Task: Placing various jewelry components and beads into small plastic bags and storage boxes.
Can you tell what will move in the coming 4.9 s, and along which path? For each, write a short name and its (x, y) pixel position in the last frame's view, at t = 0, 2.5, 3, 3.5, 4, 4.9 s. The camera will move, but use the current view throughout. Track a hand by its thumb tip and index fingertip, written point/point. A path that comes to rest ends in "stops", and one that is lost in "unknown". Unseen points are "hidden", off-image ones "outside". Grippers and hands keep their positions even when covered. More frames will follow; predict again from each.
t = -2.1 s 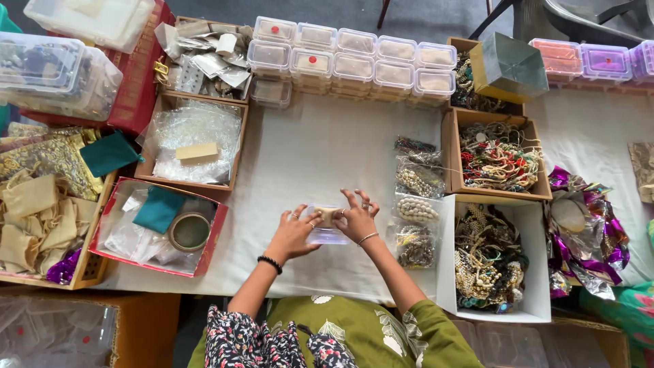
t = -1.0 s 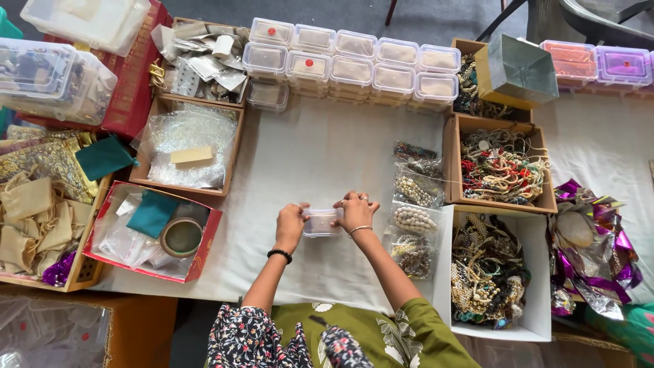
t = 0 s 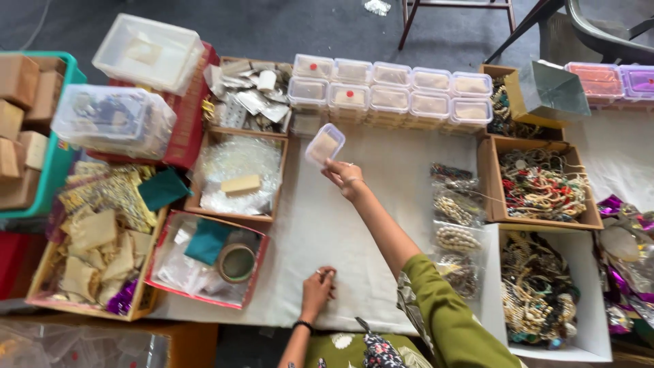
small clear lidded box: (325, 144) (316, 122) stops
black bead jewelry: hidden hidden hidden (568, 291) (571, 256) (399, 236)
left hand: (332, 272)/(335, 270) (358, 323)/(366, 311) (341, 305)/(349, 301) (315, 310)/(321, 305) (433, 251)/(442, 252) (366, 229)/(379, 231)
right hand: (328, 160)/(330, 162) (514, 281)/(515, 272) (514, 238)/(542, 229) (559, 297)/(560, 285) (590, 265)/(591, 255) (403, 225)/(399, 217)

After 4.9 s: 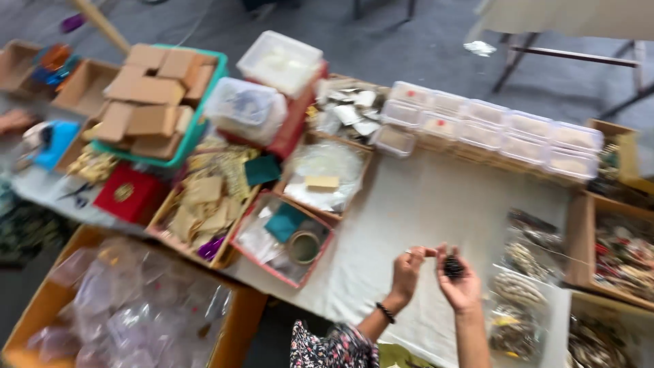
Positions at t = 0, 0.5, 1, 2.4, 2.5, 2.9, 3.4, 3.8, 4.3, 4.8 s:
black bead jewelry: (453, 268) (466, 282) (458, 273) hidden hidden hidden hidden hidden (324, 244) hidden
clear plastic bag: hidden hidden hidden (362, 230) (332, 217) (247, 237) hidden hidden hidden hidden
clear plastic bag: hidden hidden hidden hidden hidden hidden (228, 240) (246, 232) (295, 238) (287, 270)
left hand: (420, 247)/(432, 253) (274, 248)/(263, 236) (272, 246)/(273, 249) (377, 254)/(371, 254) (341, 244)/(337, 245) (272, 260)/(260, 240) (230, 249)/(229, 244) (251, 238)/(247, 233) (281, 252)/(277, 238) (273, 231)/(281, 231)
right hand: (460, 258)/(456, 248) (472, 270)/(469, 258) (464, 258)/(458, 248) (418, 256)/(416, 255) (411, 258)/(410, 258) (301, 257)/(300, 251) (282, 243)/(288, 245) (279, 241)/(289, 243) (313, 227)/(317, 235) (295, 267)/(299, 268)

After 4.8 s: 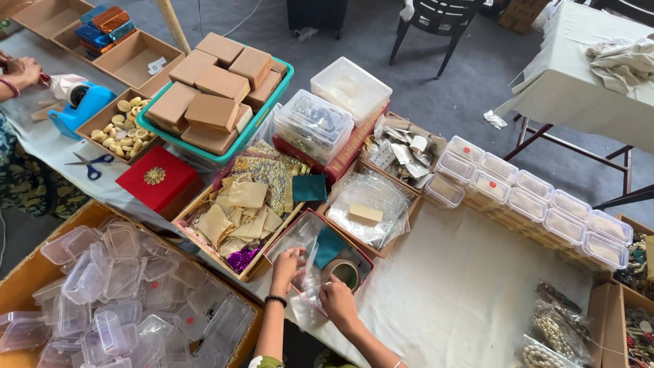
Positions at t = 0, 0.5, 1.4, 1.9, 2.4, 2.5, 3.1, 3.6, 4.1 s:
black bead jewelry: hidden hidden hidden hidden hidden hidden (483, 317) (500, 320) (521, 322)
small clear zip bag: hidden hidden hidden hidden (435, 286) (445, 289) (465, 290) (476, 318) (488, 326)
brown tape roll: (342, 275) (338, 258) (334, 267) stops
teal cloth pouch: (328, 245) (328, 245) (319, 203) (290, 198) stops
left hand: (299, 247)/(307, 248) (311, 263)/(303, 244) (313, 201)/(310, 197) (353, 236)/(350, 234) (446, 297)/(438, 284) (456, 298)/(447, 286) (477, 305)/(474, 301) (474, 342)/(501, 312) (500, 343)/(495, 313)
right hand: (321, 290)/(322, 292) (328, 287)/(326, 281) (324, 296)/(326, 295) (383, 270)/(379, 271) (441, 286)/(437, 289) (450, 291)/(445, 293) (470, 307)/(475, 309) (470, 319)/(474, 320) (530, 312)/(525, 301)

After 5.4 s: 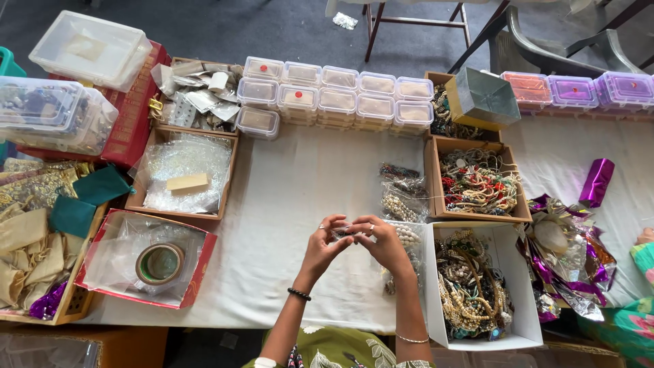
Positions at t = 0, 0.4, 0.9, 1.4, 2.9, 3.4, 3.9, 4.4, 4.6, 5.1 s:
black bead jewelry: (341, 234) (347, 228) (351, 232) (341, 234) (299, 243) (293, 242) (314, 232) (318, 227) (328, 225) (326, 222)
small clear zip bag: (341, 233) (347, 227) (349, 229) (341, 227) (300, 241) (293, 237) (314, 229) (318, 223) (328, 221) (326, 218)
large beige cloth pouch: (21, 229) (21, 229) (21, 229) (21, 229) (21, 229) (21, 229) (21, 229) (21, 229) (9, 221) outside
left hand: (352, 238)/(345, 218) (340, 229)/(339, 224) (343, 229)/(340, 210) (332, 222)/(324, 218) (284, 230)/(284, 230) (265, 242)/(262, 229) (98, 250)/(71, 253) (67, 241)/(62, 241) (33, 236)/(26, 235) outside
right hand: (355, 239)/(349, 228) (357, 230)/(355, 220) (358, 225)/(356, 222) (355, 220)/(362, 217) (311, 242)/(312, 229) (301, 242)/(303, 233) (323, 235)/(326, 227) (326, 230)/(330, 222) (336, 227)/(339, 219) (335, 225)/(338, 219)

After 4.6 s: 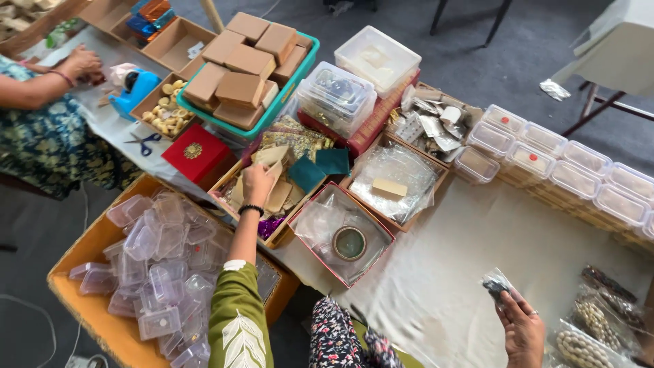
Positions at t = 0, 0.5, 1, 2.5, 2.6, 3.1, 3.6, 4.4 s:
small clear zip bag: (497, 284) (493, 280) (494, 292) (499, 289) (500, 295) (484, 293) (490, 298) (495, 299)
large beige cloth pouch: (271, 158) (260, 151) (289, 190) stops
small beige drawstring pouch: hidden hidden hidden (450, 250) (449, 250) (464, 261) (480, 272) (488, 271)
left hand: (273, 174)/(269, 171) (256, 140)/(254, 139) (280, 166)/(265, 165) (456, 276)/(461, 265) (452, 280)/(455, 265) (469, 273)/(470, 270) (492, 287)/(491, 285) (504, 294)/(504, 292)
right hand: (507, 295)/(509, 289) (503, 292)/(505, 287) (502, 302)/(506, 299) (506, 300)/(509, 293) (509, 305)/(511, 298) (495, 298)/(492, 293) (498, 299)/(493, 299) (501, 304)/(501, 296)

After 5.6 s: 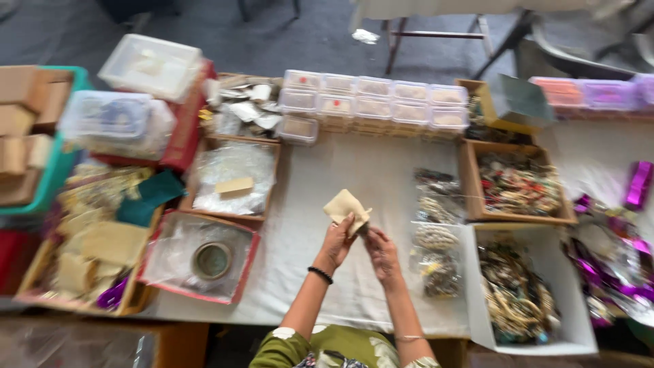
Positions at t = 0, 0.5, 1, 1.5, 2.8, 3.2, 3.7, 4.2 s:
black bead jewelry: hidden (384, 223) (392, 246) (388, 242) (373, 253) hidden hidden hidden
small clear zip bag: hidden (384, 220) (391, 243) (388, 239) (374, 251) hidden hidden hidden
small beige drawstring pouch: (346, 209) (127, 206) (111, 229) hidden hidden hidden hidden hidden
beige drawstring pouch: hidden hidden hidden (105, 196) (358, 226) (347, 222) (353, 235) (344, 230)
left hand: (351, 215)/(354, 212) (138, 212)/(150, 217) (95, 249)/(83, 250) (140, 209)/(121, 207) (359, 240)/(356, 239) (369, 250)/(368, 244) (374, 262)/(373, 255) (332, 233)/(353, 228)
right hand: (372, 232)/(370, 227) (394, 229)/(396, 227) (401, 248)/(402, 246) (399, 247)/(402, 243) (385, 251)/(382, 251) (375, 240)/(376, 240) (373, 245)/(364, 241) (361, 251)/(359, 246)

